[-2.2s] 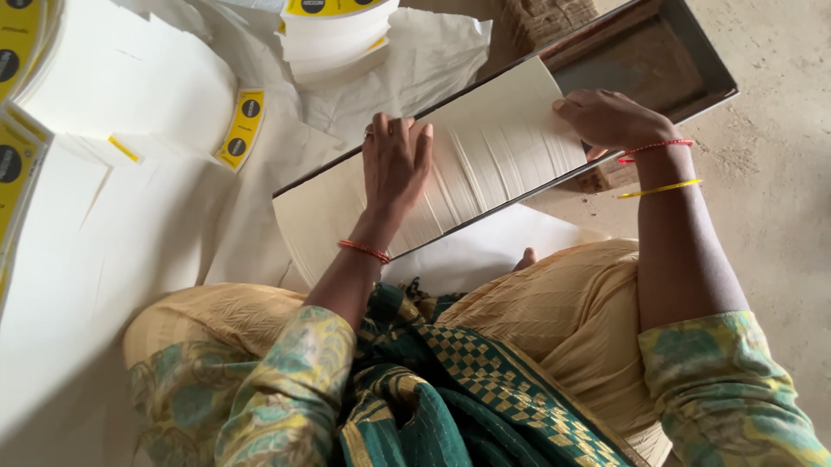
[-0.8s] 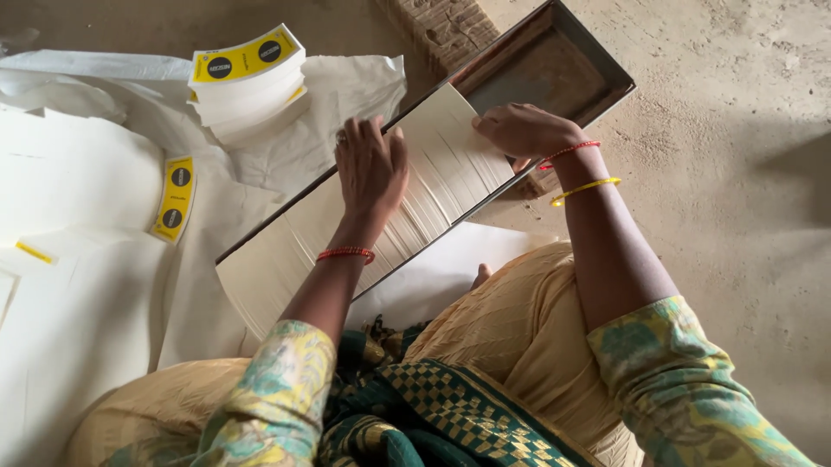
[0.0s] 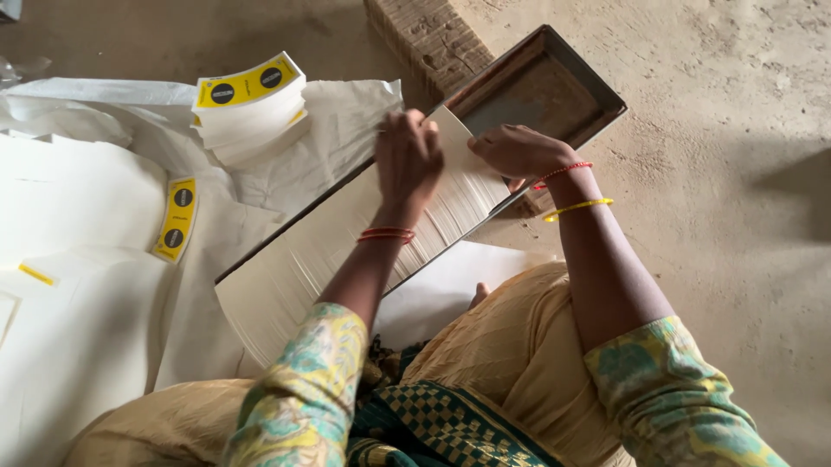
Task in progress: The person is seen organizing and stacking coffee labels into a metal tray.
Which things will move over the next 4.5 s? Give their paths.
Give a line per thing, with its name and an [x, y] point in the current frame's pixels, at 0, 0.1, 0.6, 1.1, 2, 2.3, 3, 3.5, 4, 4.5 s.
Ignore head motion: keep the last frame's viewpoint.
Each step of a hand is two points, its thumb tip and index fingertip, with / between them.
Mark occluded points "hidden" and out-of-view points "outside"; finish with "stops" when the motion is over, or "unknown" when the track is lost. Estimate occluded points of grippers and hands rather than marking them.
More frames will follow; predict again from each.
thick bundle of yellow coffee labels: [251, 104] [251, 104] [251, 104] [251, 104] [251, 104] [251, 104] [246, 134] [239, 140] [225, 285] outside
left hand: [434, 128]/[421, 126] [434, 124]/[423, 125] [452, 116]/[438, 111] [475, 168]/[455, 132] [422, 257]/[372, 217] [275, 284]/[258, 265] [261, 253]/[258, 250] [279, 179]/[279, 176] [236, 286]/[263, 264] outside
right hand: [473, 145]/[484, 161] [476, 152]/[486, 163] [471, 152]/[492, 175] [484, 174]/[474, 182] [498, 178]/[497, 185] [514, 169]/[516, 163] [289, 149]/[238, 96] [280, 152]/[230, 95] [273, 318]/[214, 227] outside

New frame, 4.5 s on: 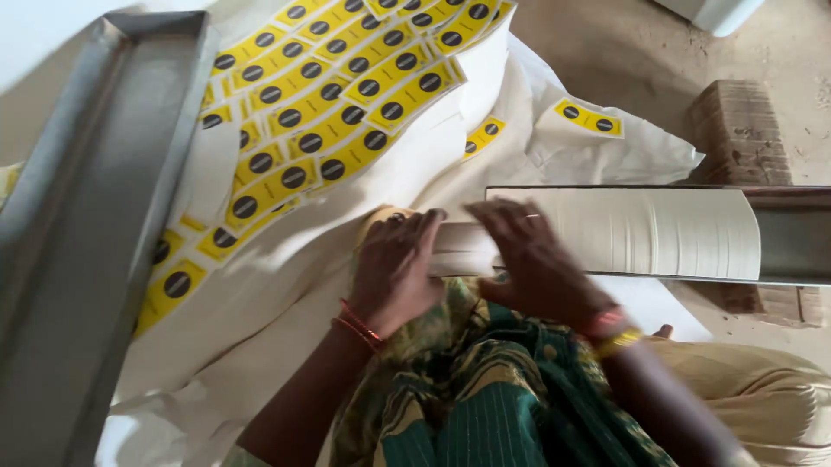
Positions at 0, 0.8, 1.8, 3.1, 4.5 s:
thick bundle of yellow coffee labels: [460, 248] [387, 253] [417, 249] [378, 244] [390, 239]
left hand: [436, 277]/[442, 217] [419, 291]/[386, 228] [411, 272]/[400, 222] [395, 279]/[375, 224] [403, 267]/[374, 224]
right hand: [479, 290]/[472, 205] [402, 293]/[408, 210] [420, 278]/[417, 218] [401, 281]/[396, 198] [411, 299]/[402, 231]

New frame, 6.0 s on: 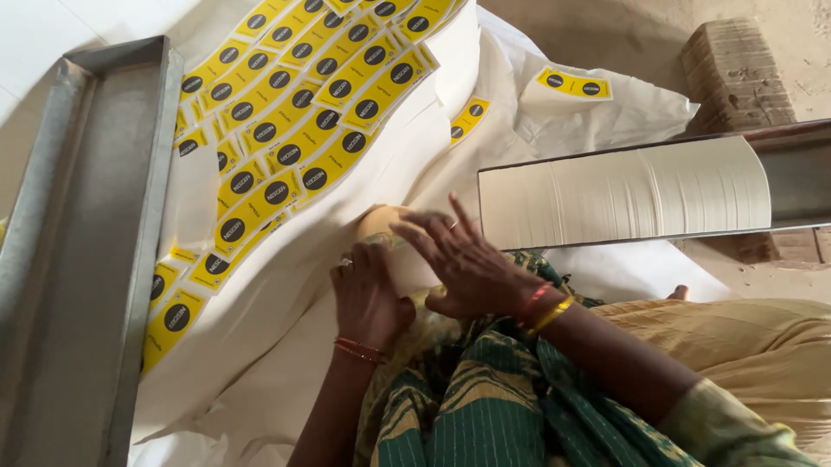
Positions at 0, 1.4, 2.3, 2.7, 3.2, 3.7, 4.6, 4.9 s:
thick bundle of yellow coffee labels: [408, 263] [758, 176] [731, 187] hidden hidden hidden hidden hidden
smaller bundle of yellow coffee labels: [571, 91] [571, 91] [571, 91] [571, 91] [571, 91] [571, 91] [552, 82] [533, 125]
left hand: [400, 295]/[381, 250] [399, 248]/[389, 233] [403, 248]/[394, 234] [408, 248]/[400, 235] [411, 239]/[404, 225] [458, 188]/[453, 178] [470, 183]/[463, 178] [494, 195]/[475, 165]
right hand: [427, 302]/[402, 227] [755, 202]/[801, 188] [720, 164]/[730, 137] [709, 175]/[722, 142] [697, 185]/[725, 151] [600, 98]/[605, 99] [573, 86]/[573, 92] [572, 144]/[578, 141]

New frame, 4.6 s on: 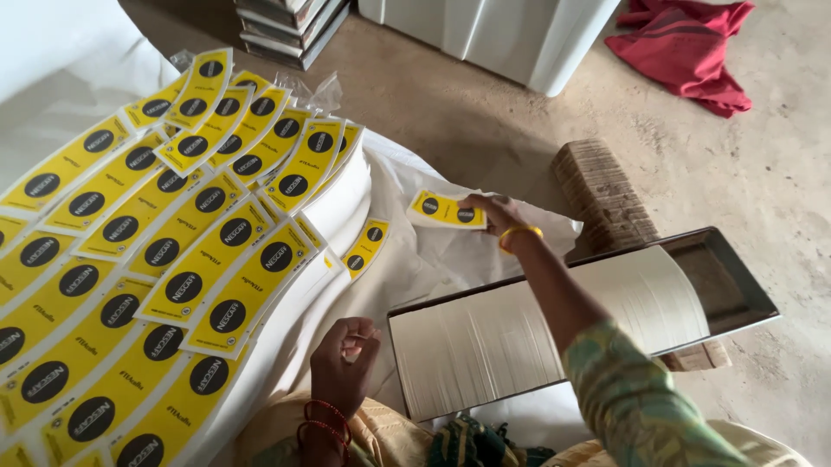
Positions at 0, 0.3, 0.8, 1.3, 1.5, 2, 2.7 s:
smaller bundle of yellow coffee labels: [448, 211] [434, 281] [380, 381] outside outside outside outside
left hand: [378, 335]/[369, 326] [408, 363]/[381, 322] unknown
right hand: [466, 205]/[467, 207] [480, 287]/[483, 273] outside outside outside outside outside/[298, 460]

